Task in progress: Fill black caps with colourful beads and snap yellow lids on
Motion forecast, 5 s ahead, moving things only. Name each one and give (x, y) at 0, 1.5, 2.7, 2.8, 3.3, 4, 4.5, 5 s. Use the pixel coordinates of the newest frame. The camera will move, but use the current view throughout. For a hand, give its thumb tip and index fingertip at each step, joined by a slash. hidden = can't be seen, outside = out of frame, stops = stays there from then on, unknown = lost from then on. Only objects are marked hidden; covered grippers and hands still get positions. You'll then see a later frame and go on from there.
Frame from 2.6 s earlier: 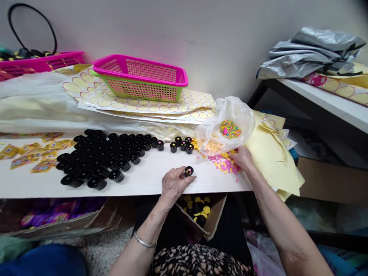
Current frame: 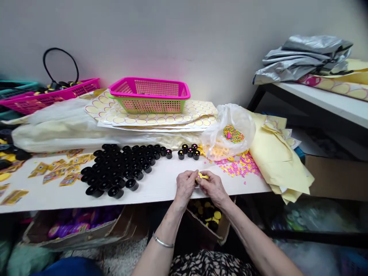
black cap: (198, 179) (222, 219) (218, 228) (214, 220) (213, 204) hidden hidden hidden
yellow lid: (202, 176) (222, 216) (221, 226) (217, 219) hidden hidden hidden hidden
black cap: (181, 154) (181, 154) (181, 154) (181, 154) (182, 153) (198, 177) stops
left hand: (199, 172)/(200, 177) (228, 221)/(228, 214) (226, 233)/(231, 226) (211, 217)/(218, 202) (187, 155)/(184, 152) (203, 181)/(200, 173) (203, 183)/(201, 175) (202, 183)/(201, 177)
right hand: (197, 179)/(198, 175) (230, 234)/(216, 202) (218, 232)/(210, 217) (213, 224)/(207, 211) (221, 221)/(212, 212) (226, 169)/(225, 173) (216, 174)/(214, 178) (231, 158)/(233, 158)

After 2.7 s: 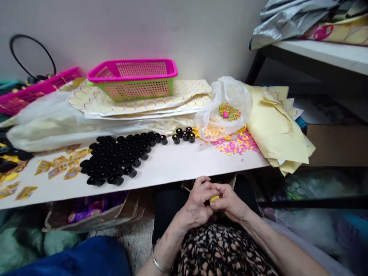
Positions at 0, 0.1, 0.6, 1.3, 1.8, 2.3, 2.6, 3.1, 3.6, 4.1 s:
black cap: (212, 202) (208, 195) (210, 181) hidden hidden hidden hidden hidden hidden hidden
black cap: (176, 139) (176, 139) (176, 135) (193, 158) (194, 159) stops
yellow lid: hidden hidden hidden hidden hidden (228, 135) (210, 154) (205, 153) (199, 152) (192, 158)
left hand: (219, 205)/(224, 198) (205, 192)/(211, 179) (180, 138)/(177, 135) (198, 161)/(195, 154) (198, 163)/(195, 156) (197, 163)/(196, 158) (197, 164)/(196, 158) (197, 163)/(196, 159) (198, 163)/(197, 160) (195, 163)/(196, 156)
right hand: (210, 204)/(204, 192) (207, 198)/(203, 187) (218, 195)/(209, 188) (222, 148)/(221, 152) (211, 153)/(210, 157) (226, 136)/(229, 136) (213, 156)/(212, 152) (204, 161)/(197, 159) (199, 156)/(196, 152) (196, 161)/(194, 162)

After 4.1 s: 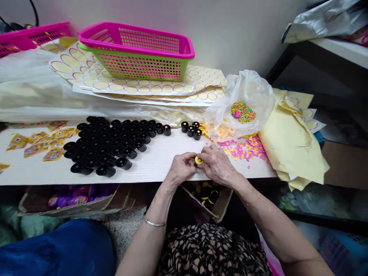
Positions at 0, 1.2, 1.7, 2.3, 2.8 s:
black cap: (198, 163) (197, 161) (201, 164) (204, 167) (239, 205)
yellow lid: (198, 159) (199, 161) (208, 154) (204, 162) (227, 195)
left hand: (201, 165)/(202, 157) (201, 155)/(200, 159) (207, 152)/(200, 158) (204, 176)/(205, 164) (233, 201)/(236, 194)
right hand: (202, 163)/(200, 164) (197, 156)/(201, 161) (195, 159)/(201, 159) (198, 164)/(202, 166) (236, 207)/(221, 180)

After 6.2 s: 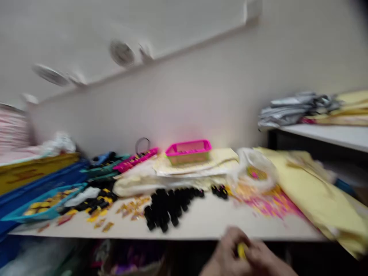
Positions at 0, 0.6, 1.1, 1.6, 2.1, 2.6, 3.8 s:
black cap: hidden (254, 247) (256, 239) (254, 244) (262, 258) hidden hidden
black cap: (201, 193) (201, 193) (201, 193) (201, 193) (201, 193) (204, 194) (234, 219)

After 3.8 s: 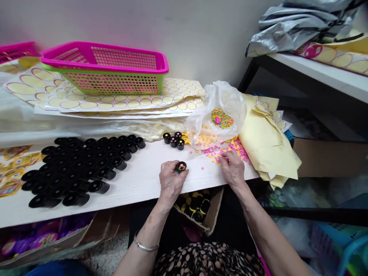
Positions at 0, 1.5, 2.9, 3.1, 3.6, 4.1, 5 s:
black cap: (181, 166) (186, 166) (188, 170) (188, 169) (189, 176) stops
yellow lid: hidden (211, 168) (189, 166) (189, 169) (188, 171) (189, 167) (189, 175)
left hand: (186, 170)/(182, 163) (190, 172)/(186, 164) (188, 163)/(190, 167) (188, 163)/(190, 168) (188, 161)/(189, 168) (188, 161)/(187, 170) (193, 183)/(195, 178)
right hand: (222, 158)/(219, 158) (216, 170)/(207, 169) (187, 170)/(190, 166) (193, 165)/(193, 171) (188, 161)/(188, 168) (183, 168)/(187, 171) (194, 169)/(194, 172)

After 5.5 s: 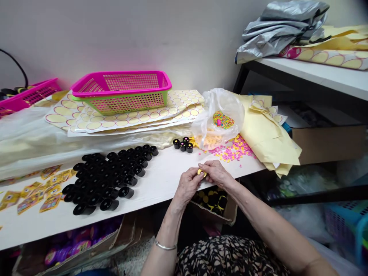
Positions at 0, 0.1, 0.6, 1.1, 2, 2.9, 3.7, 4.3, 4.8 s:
black cap: (201, 176) (200, 176) (203, 176) (225, 203) (222, 195) hidden hidden hidden hidden
yellow lid: (201, 172) (201, 173) (204, 173) (226, 199) hidden hidden hidden hidden hidden
black cap: (189, 147) (189, 147) (189, 147) (189, 147) (189, 147) (198, 160) (201, 171) (199, 175) (199, 174)
yellow lid: hidden hidden hidden hidden hidden hidden (220, 168) (201, 170) (200, 170)
left hand: (206, 173)/(207, 176) (206, 174)/(207, 176) (212, 180)/(208, 173) (232, 205)/(231, 198) (193, 154)/(189, 156) (202, 161)/(198, 165) (201, 176)/(199, 178) stops
right hand: (198, 164)/(202, 171) (198, 165)/(202, 172) (204, 163)/(205, 170) (230, 201)/(217, 189) (224, 205)/(218, 197) (236, 135)/(234, 135) (221, 167)/(222, 169) (199, 175)/(201, 173) (200, 174)/(199, 164)

